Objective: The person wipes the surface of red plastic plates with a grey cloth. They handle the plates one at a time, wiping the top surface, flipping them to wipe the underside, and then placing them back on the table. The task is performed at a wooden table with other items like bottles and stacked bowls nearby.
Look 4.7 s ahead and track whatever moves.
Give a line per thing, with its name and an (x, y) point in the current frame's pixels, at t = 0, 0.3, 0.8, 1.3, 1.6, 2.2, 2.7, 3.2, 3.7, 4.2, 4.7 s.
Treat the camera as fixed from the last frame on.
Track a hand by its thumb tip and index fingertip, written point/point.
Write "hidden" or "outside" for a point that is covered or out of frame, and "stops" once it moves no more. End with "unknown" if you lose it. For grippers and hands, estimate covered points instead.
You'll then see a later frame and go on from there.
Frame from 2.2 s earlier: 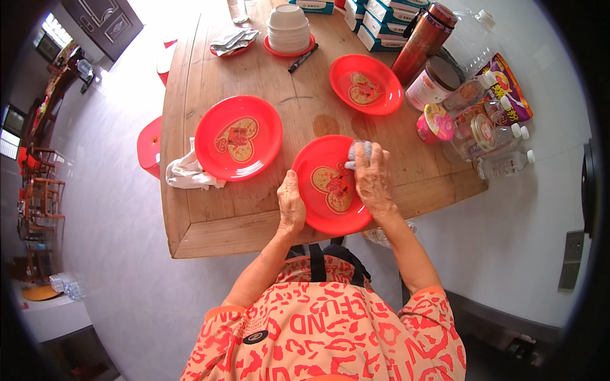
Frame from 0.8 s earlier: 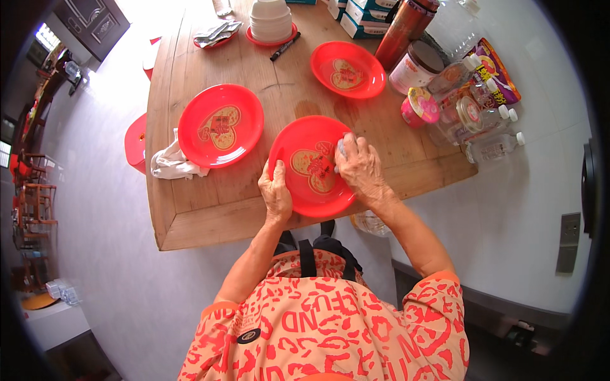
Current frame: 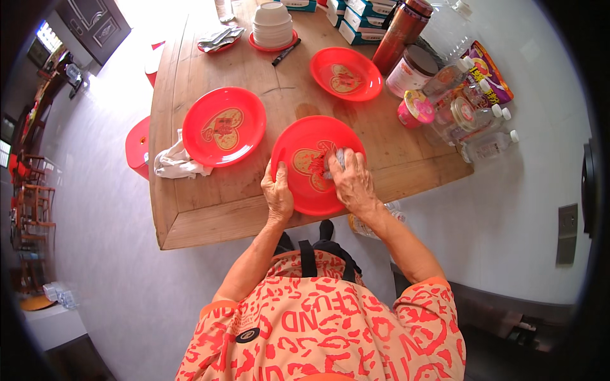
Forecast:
red plastic plate with gold heart design: (318, 166) (319, 166) (320, 166) (322, 167) (321, 169) (325, 166) (325, 167) (323, 165) (322, 163) (347, 153) (329, 156)
grey cloth: (335, 162) (318, 186) (303, 147) (298, 193) (325, 198) (296, 173) (297, 144) (299, 164) (325, 192) (363, 175) (384, 122)
left hand: (281, 162)/(283, 151) (282, 161)/(286, 153) (275, 158)/(289, 155) (271, 160)/(291, 161) (270, 160)/(288, 157) (276, 160)/(294, 162) (282, 155)/(292, 148) (282, 156)/(295, 159) (278, 155)/(286, 151) (347, 194)/(345, 174) (322, 166)/(319, 158)
right hand: (340, 173)/(332, 156) (326, 196)/(311, 178) (304, 161)/(297, 137) (302, 207)/(288, 188) (334, 207)/(318, 198) (304, 183)/(294, 163) (298, 153)/(290, 134) (305, 178)/(288, 161) (330, 204)/(322, 197) (371, 193)/(365, 187) (369, 137)/(382, 111)

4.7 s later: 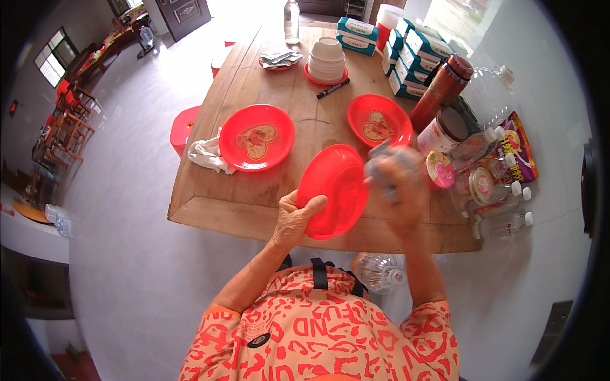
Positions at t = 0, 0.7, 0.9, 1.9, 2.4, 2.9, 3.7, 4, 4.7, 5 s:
red plastic plate with gold heart design: (333, 191) (322, 195) (322, 193) (329, 203) (331, 202) (339, 197) (321, 211) (322, 206) (324, 205) (335, 201)
grey cloth: (382, 171) (343, 168) (342, 170) (322, 165) (325, 166) (365, 160) (322, 169) (349, 165) (354, 166) (367, 164)
left hand: (323, 198)/(324, 190) (306, 194)/(307, 182) (309, 194)/(307, 178) (337, 215)/(333, 201) (333, 218)/(329, 202) (331, 227)/(330, 205) (319, 225)/(316, 207) (317, 223)/(313, 204) (316, 222)/(313, 203) (306, 220)/(313, 193)
right hand: (368, 182)/(380, 160) (336, 180)/(335, 162) (336, 181)/(336, 162) (317, 181)/(316, 160) (324, 178)/(321, 159) (356, 163)/(357, 147) (317, 177)/(320, 158) (342, 168)/(345, 153) (348, 164)/(347, 155) (357, 164)/(357, 152)

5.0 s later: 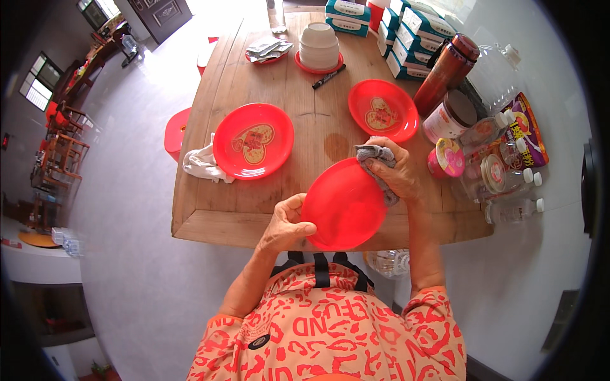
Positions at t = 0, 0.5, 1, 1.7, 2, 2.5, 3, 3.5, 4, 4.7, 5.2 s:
red plastic plate with gold heart design: (345, 204) (346, 199) (336, 201) (335, 202) (325, 200) (325, 199) (324, 198) (326, 188) (331, 180) stops
grey cloth: (376, 161) (294, 195) (362, 154) (355, 156) (369, 170) (361, 173) (368, 180) (373, 190) (353, 210) (355, 199) (367, 187)
left hand: (317, 228)/(321, 197) (328, 214)/(323, 195) (330, 222)/(328, 201) (331, 225)/(328, 204) (316, 215)/(311, 194) (307, 202)/(307, 185) (307, 195)/(305, 181) (308, 186)/(310, 176) (311, 178)/(312, 171) (310, 175)/(315, 170) (316, 179)/(320, 174)
right hand: (366, 162)/(364, 148) (295, 206)/(293, 188) (354, 156)/(354, 145) (347, 153)/(347, 145) (363, 165)/(363, 158) (358, 167)/(359, 156) (363, 187)/(373, 169) (371, 193)/(383, 174) (339, 221)/(364, 202) (344, 209)/(362, 192) (361, 191)/(375, 173)

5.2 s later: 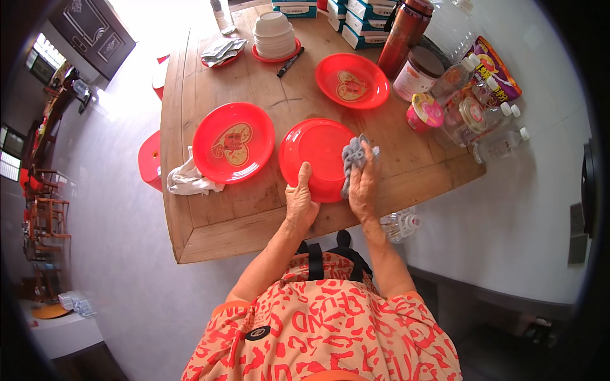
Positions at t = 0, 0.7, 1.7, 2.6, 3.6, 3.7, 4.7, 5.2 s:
red plastic plate with gold heart design: (319, 160) (322, 160) (321, 166) (330, 169) (346, 168) (345, 176) (334, 182) (322, 180)
grey cloth: (356, 157) (358, 165) (336, 132) (315, 129) (339, 124) (331, 140) (303, 155) (341, 136)
left hand: (305, 163)/(306, 158) (306, 163)/(309, 158) (278, 174)/(294, 159) (295, 174)/(319, 175) (309, 169)/(322, 166) (304, 165)/(319, 168) (293, 184)/(301, 200) (276, 187)/(293, 193)
right hand: (352, 163)/(360, 142) (356, 173)/(364, 151) (341, 145)/(331, 125) (314, 145)/(307, 126) (346, 148)/(328, 132) (343, 157)/(324, 141) (307, 173)/(298, 149) (338, 134)/(332, 125)

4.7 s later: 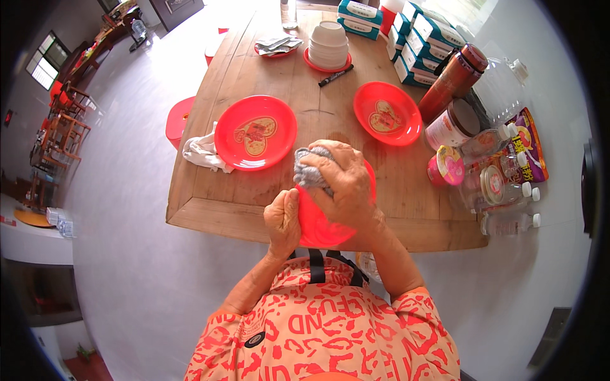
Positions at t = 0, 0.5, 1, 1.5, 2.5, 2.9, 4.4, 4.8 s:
red plastic plate with gold heart design: (334, 203) (324, 197) (323, 193) (327, 193) (336, 185) (333, 185) (343, 178) (346, 179)
grey cloth: (312, 168) (358, 163) (351, 158) (313, 162) (316, 185) (327, 224) (400, 181) (341, 222)
left hand: (295, 190)/(297, 208) (279, 187)/(293, 198) (282, 183)/(299, 182) (284, 184)/(300, 182) (289, 174)/(308, 169) (289, 172)/(307, 171) (292, 169)/(304, 166) (308, 172)/(326, 166)
right hand: (309, 185)/(309, 160) (355, 159)/(353, 149) (340, 172)/(349, 148) (308, 179)/(311, 154) (313, 203)/(313, 177) (324, 240)/(317, 225) (398, 177)/(405, 162) (340, 226)/(341, 210)

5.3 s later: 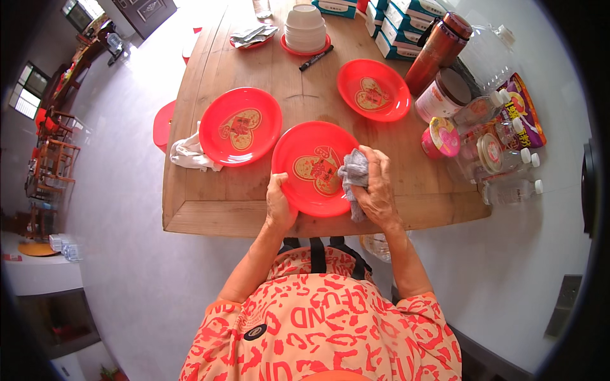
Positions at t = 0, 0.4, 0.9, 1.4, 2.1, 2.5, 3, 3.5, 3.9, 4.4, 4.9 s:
red plastic plate with gold heart design: (317, 170) (324, 174) (322, 172) (323, 173) (325, 175) (325, 174) (328, 174) (328, 180) (332, 186) stops
grey cloth: (355, 176) (327, 199) (340, 164) (339, 153) (311, 134) (343, 170) (318, 146) (298, 180) (309, 173) (306, 195) (346, 206)
left hand: (282, 172)/(292, 160) (278, 165)/(290, 158) (279, 164)/(289, 158) (282, 163)/(294, 156) (286, 164)/(292, 155) (285, 165)/(292, 157) (277, 161)/(297, 158) (272, 161)/(301, 162) (288, 164)/(303, 167) (293, 168)/(301, 161) (297, 165)/(305, 159)
right hand: (351, 186)/(358, 154) (335, 209)/(324, 185) (338, 183)/(337, 157) (344, 161)/(339, 141) (312, 144)/(309, 129) (343, 189)/(346, 157) (314, 151)/(322, 127) (303, 203)/(289, 178) (311, 175)/(315, 156) (306, 206)/(303, 189) (351, 215)/(346, 204)

